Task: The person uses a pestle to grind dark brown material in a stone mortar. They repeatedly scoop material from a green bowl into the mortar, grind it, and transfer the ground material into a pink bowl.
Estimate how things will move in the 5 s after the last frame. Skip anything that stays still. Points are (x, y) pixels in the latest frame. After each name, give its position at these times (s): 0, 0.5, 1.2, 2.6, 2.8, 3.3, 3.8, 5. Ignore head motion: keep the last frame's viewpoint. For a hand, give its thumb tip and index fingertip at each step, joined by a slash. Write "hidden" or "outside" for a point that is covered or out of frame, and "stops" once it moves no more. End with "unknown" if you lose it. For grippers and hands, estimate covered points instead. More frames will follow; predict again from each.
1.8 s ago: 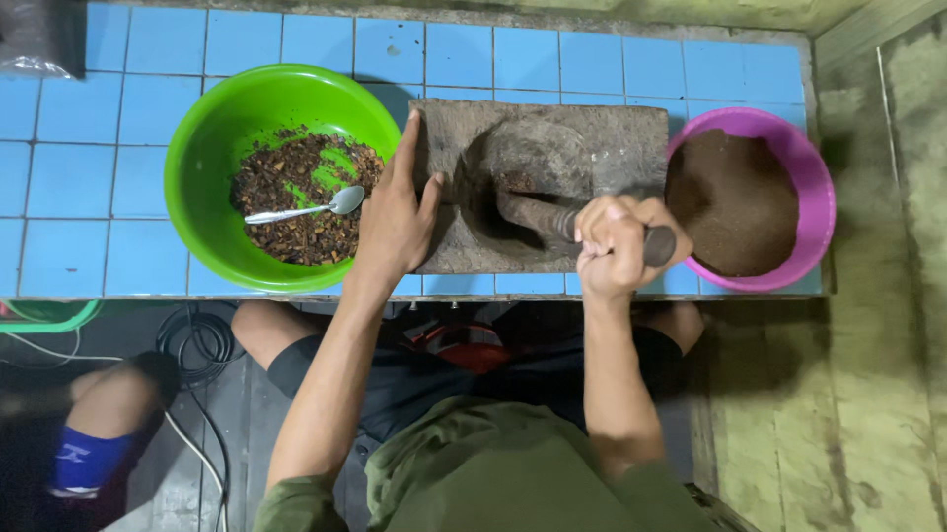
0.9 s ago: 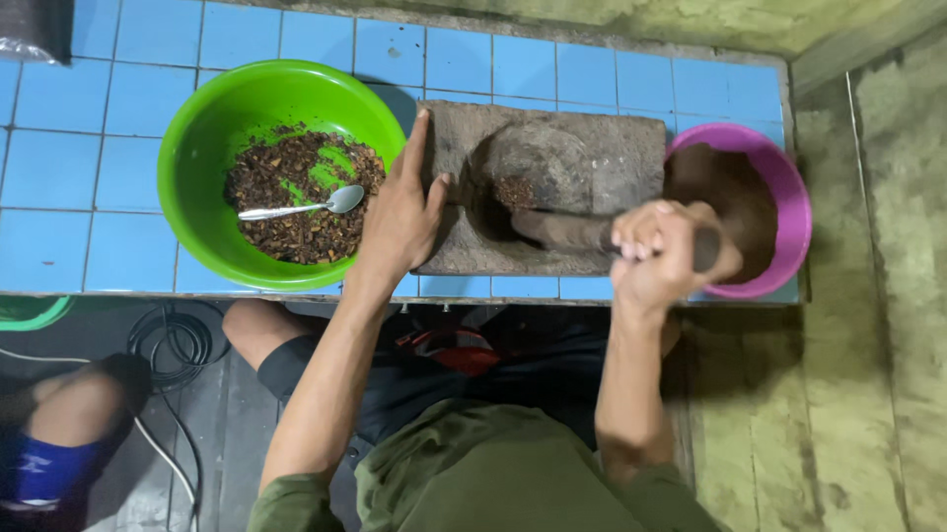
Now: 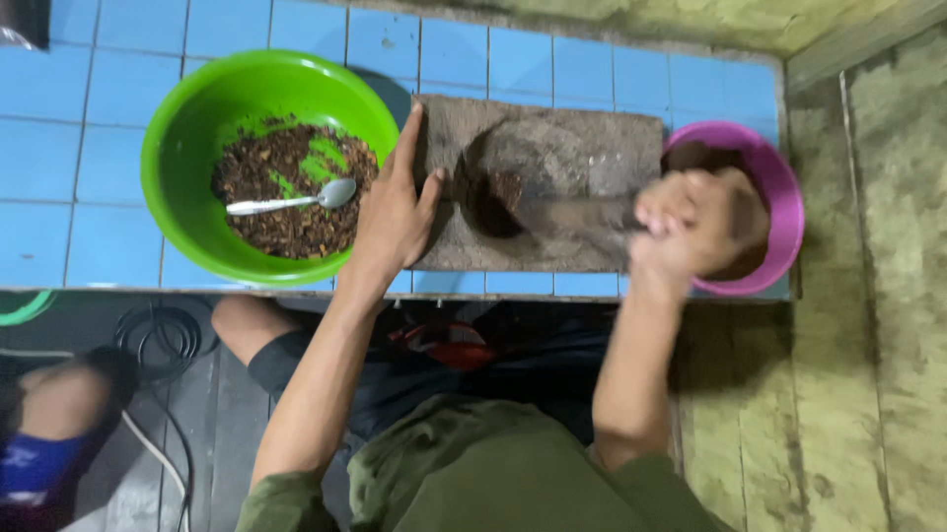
dark wooden pestle: (624, 216) (643, 234) (574, 253) (595, 224) (583, 227) (587, 220) (590, 254) (625, 246)
right hand: (692, 185)/(690, 209) (712, 202)/(718, 249) (594, 257)/(611, 302) (632, 197)/(636, 238) (612, 207)/(623, 248) (624, 200)/(631, 241) (610, 253)/(631, 294) (669, 224)/(681, 274)

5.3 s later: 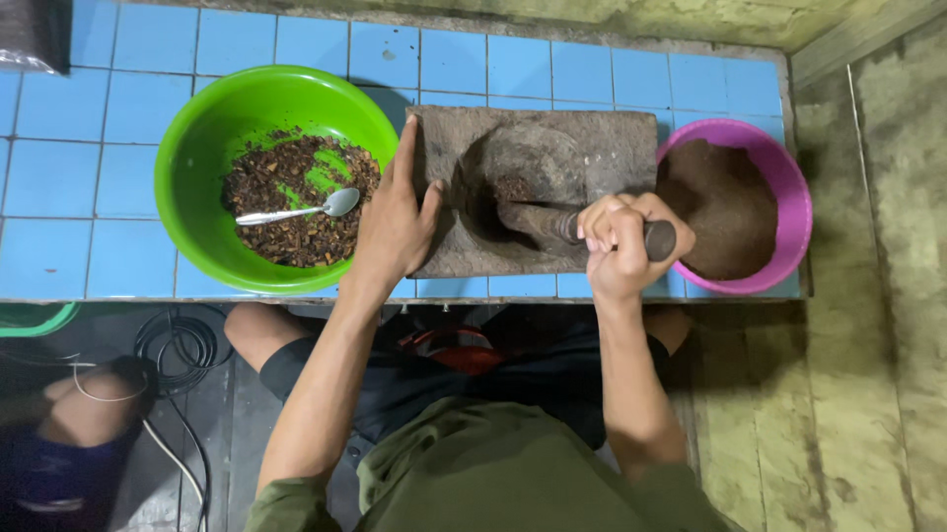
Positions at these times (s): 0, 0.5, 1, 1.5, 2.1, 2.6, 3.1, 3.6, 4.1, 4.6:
dark wooden pestle: (577, 226) (552, 231) (610, 238) (640, 226) (627, 227) (601, 226) (576, 237) (550, 235) (625, 242) (631, 238)
right hand: (604, 204)/(615, 247) (575, 219)/(579, 249) (663, 220)/(662, 230) (720, 200)/(724, 236) (701, 200)/(704, 234) (662, 204)/(670, 241) (607, 226)/(619, 260) (565, 238)/(569, 262) (682, 229)/(682, 259) (703, 221)/(714, 258)

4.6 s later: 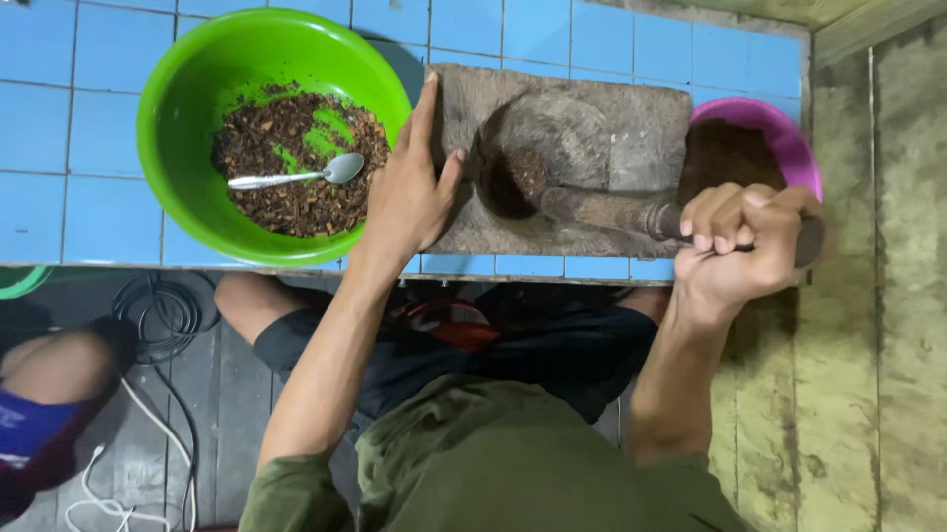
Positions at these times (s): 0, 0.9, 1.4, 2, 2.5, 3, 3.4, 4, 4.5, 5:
dark wooden pestle: (666, 220) (631, 193) (623, 217) (600, 243) (661, 244) (640, 229) (620, 205) (632, 192) (618, 215) (614, 245)
right hand: (747, 206)/(754, 246) (692, 163)/(696, 200) (679, 201)/(673, 234) (640, 244)/(648, 258) (734, 229)/(725, 267) (708, 224)/(698, 253) (696, 179)/(689, 221) (710, 171)/(704, 207) (670, 203)/(673, 234) (656, 251)/(669, 276)

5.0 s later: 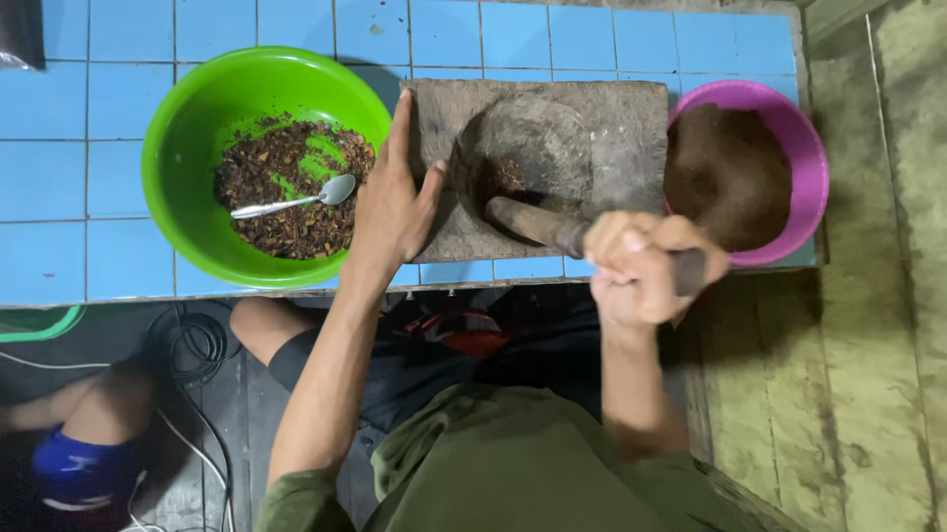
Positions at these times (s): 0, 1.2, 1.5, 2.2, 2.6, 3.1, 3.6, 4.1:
dark wooden pestle: (584, 239) (645, 211) (602, 172) (594, 210) (585, 243) (621, 234) (619, 219) (602, 180)
right hand: (626, 241)/(642, 265) (715, 186)/(719, 223) (667, 128)/(665, 166) (644, 185)/(650, 225) (633, 249)/(635, 277) (676, 225)/(682, 250) (680, 206)/(683, 240) (652, 153)/(665, 183)

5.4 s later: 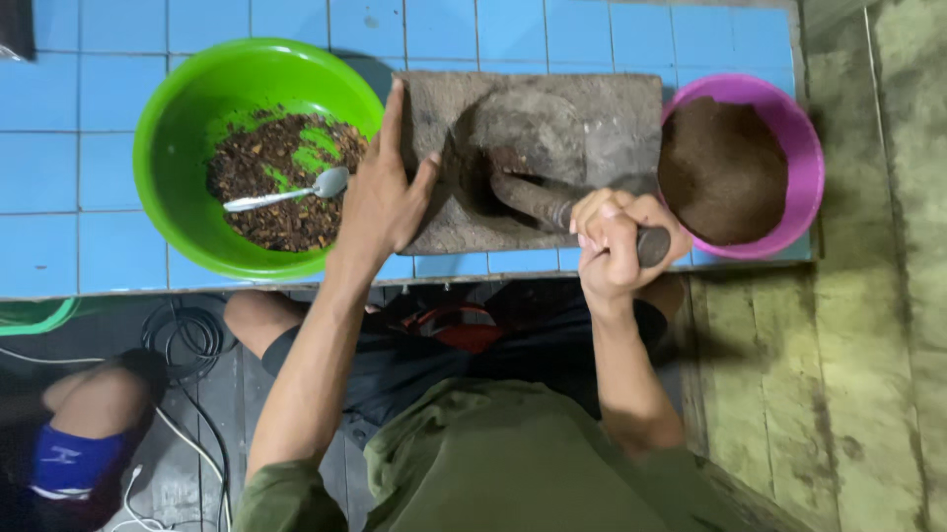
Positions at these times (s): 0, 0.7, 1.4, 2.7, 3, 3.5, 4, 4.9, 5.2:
dark wooden pestle: (570, 214) (567, 216) (581, 191) (591, 170) (613, 197) (564, 231) (629, 234) (629, 204) (584, 188)
right hand: (604, 207)/(613, 245) (596, 213)/(604, 242) (628, 158)/(634, 197) (654, 135)/(660, 174) (687, 163)/(698, 201) (590, 231)/(608, 267) (710, 224)/(710, 263) (707, 182)/(705, 219) (629, 161)/(637, 200)

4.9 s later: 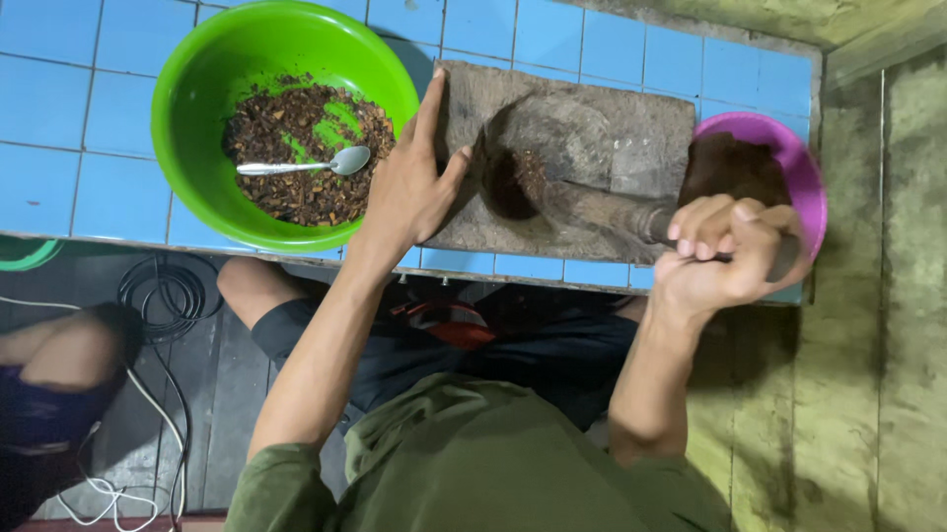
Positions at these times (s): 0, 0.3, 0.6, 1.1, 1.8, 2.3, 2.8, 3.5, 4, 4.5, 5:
dark wooden pestle: (657, 225) (616, 203) (622, 244) (616, 239) (627, 243) (598, 224) (612, 208) (613, 223) (625, 236) (673, 244) (683, 240)
left hand: (465, 151)/(440, 69) (466, 150)/(441, 69) (468, 151)/(443, 67) (471, 150)/(443, 68) (469, 149)/(442, 66) (466, 148)/(440, 68) (468, 151)/(442, 68) (469, 150)/(442, 71) (436, 141)/(407, 86) (269, 175)/(277, 152) (263, 161)/(276, 164)
right hand: (738, 214)/(730, 250) (665, 182)/(666, 221) (687, 243)/(686, 280) (648, 235)/(655, 282) (664, 247)/(665, 295) (628, 216)/(635, 259) (643, 194)/(650, 238) (670, 220)/(671, 256) (693, 243)/(672, 277) (797, 272)/(769, 304) (819, 261)/(789, 286)

